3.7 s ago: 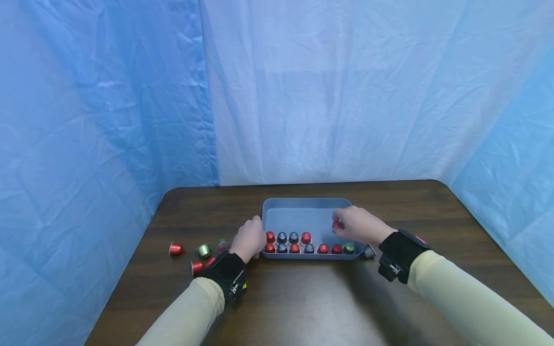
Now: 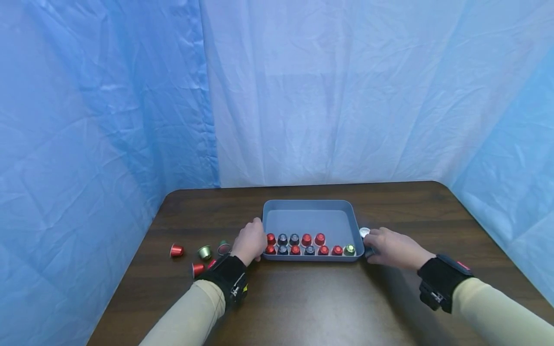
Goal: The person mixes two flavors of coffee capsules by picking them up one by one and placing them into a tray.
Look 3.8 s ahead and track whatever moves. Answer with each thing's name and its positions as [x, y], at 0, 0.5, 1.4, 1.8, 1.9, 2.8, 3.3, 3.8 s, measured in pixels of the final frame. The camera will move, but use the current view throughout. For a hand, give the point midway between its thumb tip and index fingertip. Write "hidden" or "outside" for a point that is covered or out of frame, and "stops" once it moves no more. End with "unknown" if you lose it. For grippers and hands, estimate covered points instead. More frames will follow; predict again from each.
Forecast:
dark gray coffee capsule: [369, 254] [370, 254] [371, 254] [374, 249] [374, 248] [369, 232] [344, 232] hidden
right hand: [362, 256] [364, 257] [365, 257] [366, 251] [366, 250] [364, 235] [339, 235] unknown

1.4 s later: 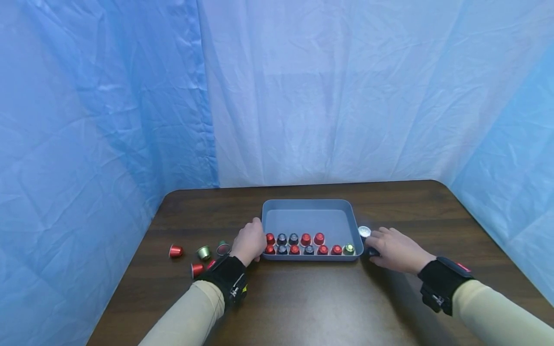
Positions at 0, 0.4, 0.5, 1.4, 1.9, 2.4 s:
dark gray coffee capsule: [370, 253] [373, 248] [373, 247] [368, 232] [343, 231] hidden
right hand: [364, 256] [365, 251] [366, 249] [364, 235] [338, 235] unknown

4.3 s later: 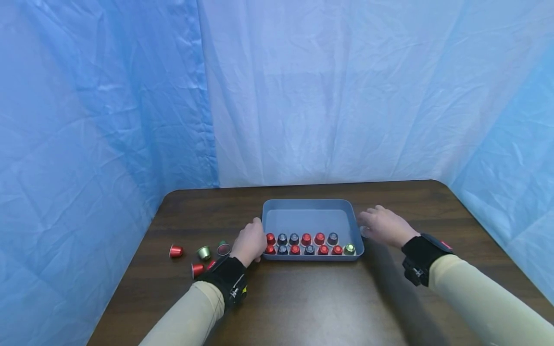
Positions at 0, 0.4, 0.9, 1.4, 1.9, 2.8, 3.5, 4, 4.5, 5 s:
green coffee capsule: hidden [363, 231] [364, 234] [367, 235] [370, 228] [356, 218] [348, 227] [347, 236] stops

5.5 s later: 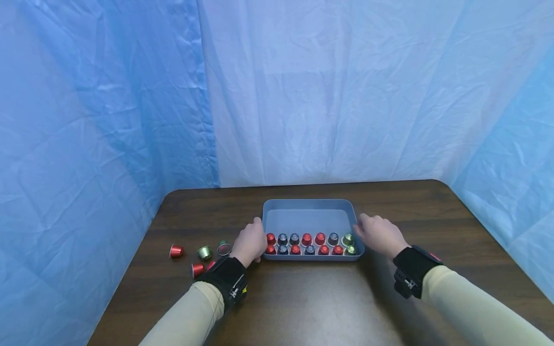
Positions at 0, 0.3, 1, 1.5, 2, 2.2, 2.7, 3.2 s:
left hand: [261, 233] [261, 234] [261, 233] [244, 229] [239, 253] [239, 260] [241, 264] unknown

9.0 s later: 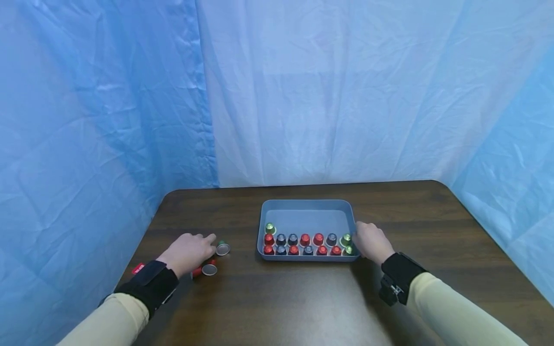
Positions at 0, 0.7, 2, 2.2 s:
green coffee capsule: [206, 252] [210, 246] [230, 233] hidden
left hand: [204, 257] [203, 254] [226, 234] unknown

